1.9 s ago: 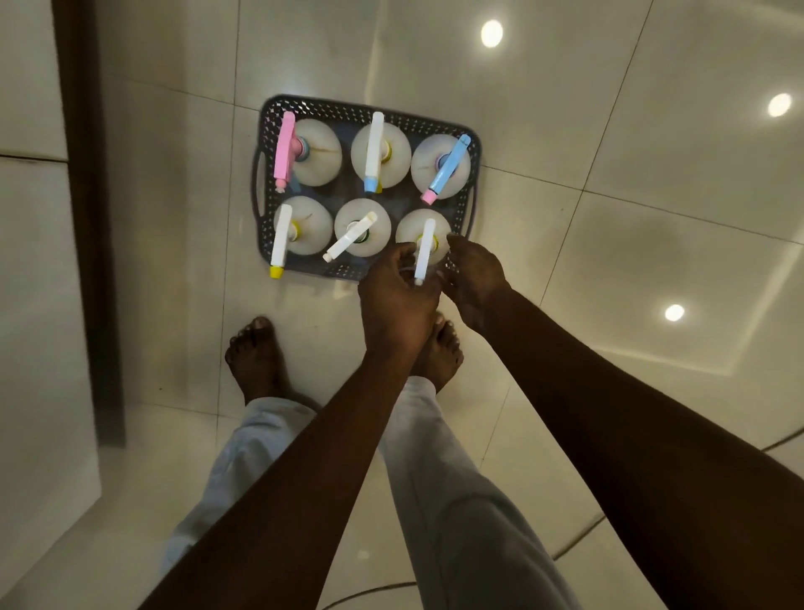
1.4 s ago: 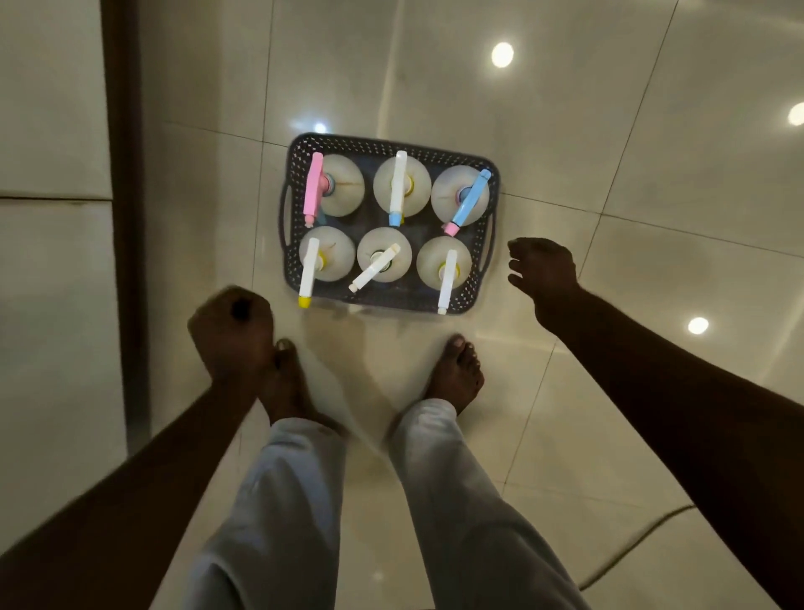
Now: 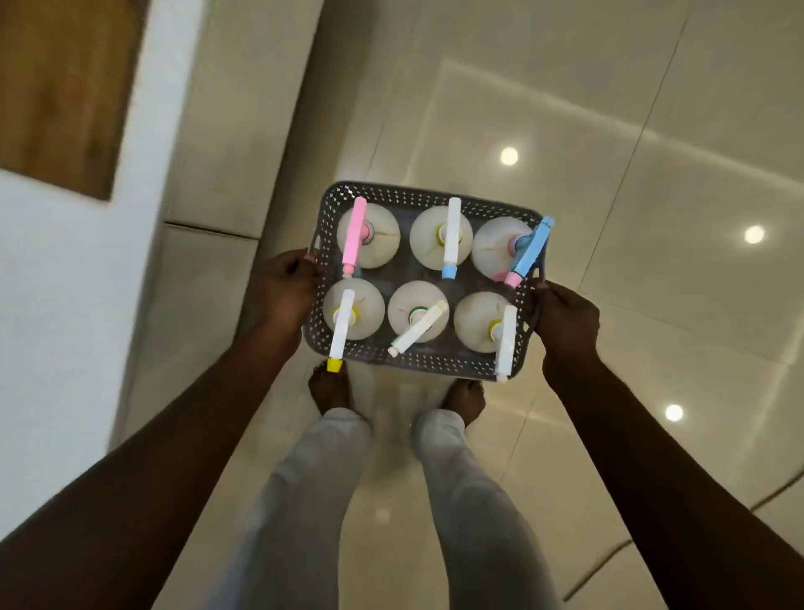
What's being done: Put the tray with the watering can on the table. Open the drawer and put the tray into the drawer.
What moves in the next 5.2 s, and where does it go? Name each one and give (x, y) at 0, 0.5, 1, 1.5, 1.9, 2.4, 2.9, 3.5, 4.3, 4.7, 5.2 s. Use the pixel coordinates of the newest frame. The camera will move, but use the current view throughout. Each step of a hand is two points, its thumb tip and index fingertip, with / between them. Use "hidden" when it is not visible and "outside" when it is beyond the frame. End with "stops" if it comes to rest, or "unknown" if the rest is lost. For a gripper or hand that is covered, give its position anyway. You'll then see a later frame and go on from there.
grey plastic tray with six spray bottles: (427, 279) (246, 305) hidden hidden hidden outside outside outside outside stops
left hand: (311, 257)/(330, 259) outside unknown
right hand: (540, 289)/(529, 286) (695, 174)/(646, 192) unknown

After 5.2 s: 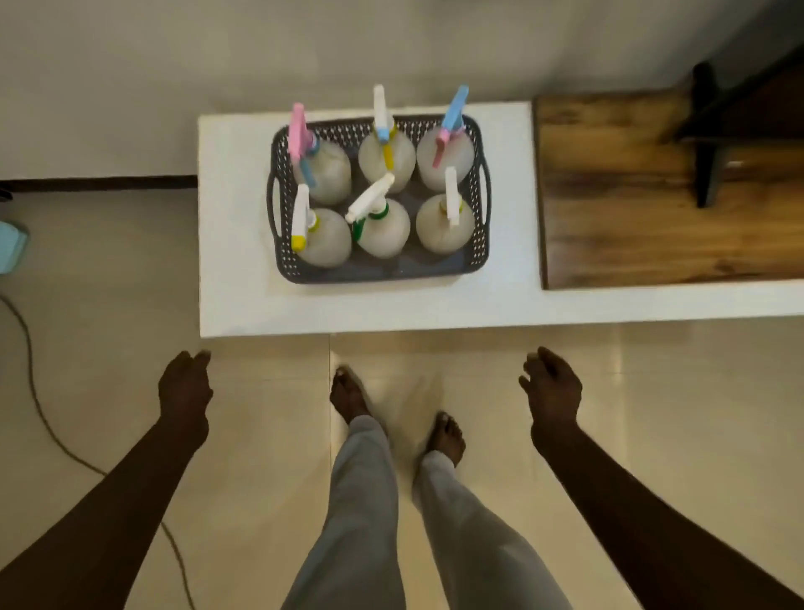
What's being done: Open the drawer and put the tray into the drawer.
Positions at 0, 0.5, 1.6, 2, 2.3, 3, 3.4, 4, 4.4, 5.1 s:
grey plastic tray with six spray bottles: (381, 201) (381, 201) (381, 201) (381, 201) (381, 201) (380, 205) (375, 227) (357, 402) (369, 447) (378, 400)
white drawer: hidden (371, 336) (378, 404) (379, 426) (372, 434) stops
left hand: (210, 351)/(206, 348) (206, 326)/(211, 323) (214, 480)/(214, 469) (218, 512)/(216, 500) (173, 456)/(175, 442) (270, 206)/(272, 206) (265, 218)/(267, 220) (221, 396)/(238, 391) (255, 439)/(267, 430) (297, 390)/(305, 389)
right hand: (529, 357)/(537, 351) (511, 338)/(515, 333) (526, 463)/(541, 449) (526, 493)/(541, 481) (544, 433)/(558, 412) (481, 199)/(478, 200) (480, 216)/(474, 222) (486, 381)/(471, 375) (482, 435)/(473, 425) (455, 398)/(452, 393)

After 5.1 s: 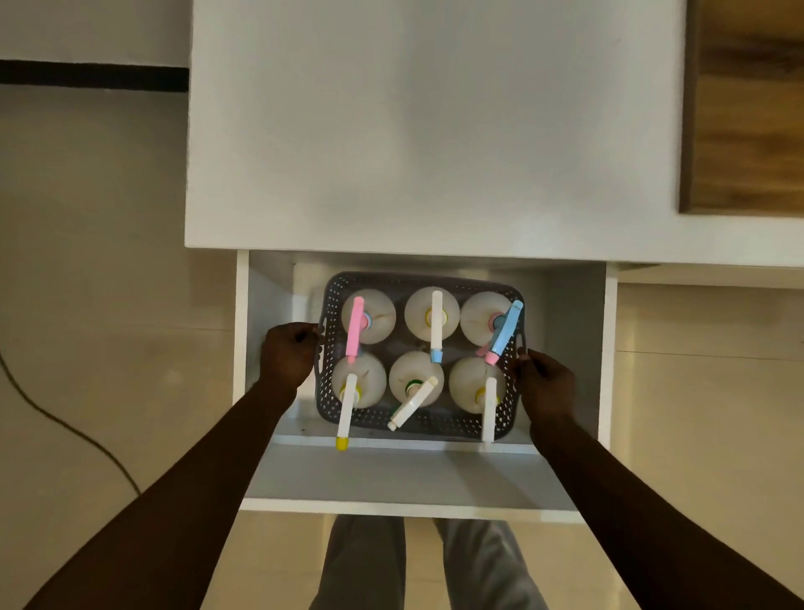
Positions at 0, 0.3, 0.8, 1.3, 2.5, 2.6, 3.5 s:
grey plastic tray with six spray bottles: (421, 355) (420, 350) (421, 352) (421, 274) (421, 274) (421, 274) hidden
white drawer: (421, 396) (421, 396) (421, 396) (421, 396) (419, 312) (419, 302) (415, 263)
left hand: (315, 333)/(324, 334) (321, 342)/(326, 340) (328, 343)/(333, 341) (211, 446)/(187, 415) (183, 326)/(193, 331) (178, 304)/(192, 309) (170, 225)/(217, 217)
right hand: (523, 359)/(516, 353) (518, 349)/(513, 344) (514, 355)/(512, 348) (601, 450)/(612, 422) (631, 367)/(620, 362) (633, 343)/(633, 334) (621, 247)/(616, 249)

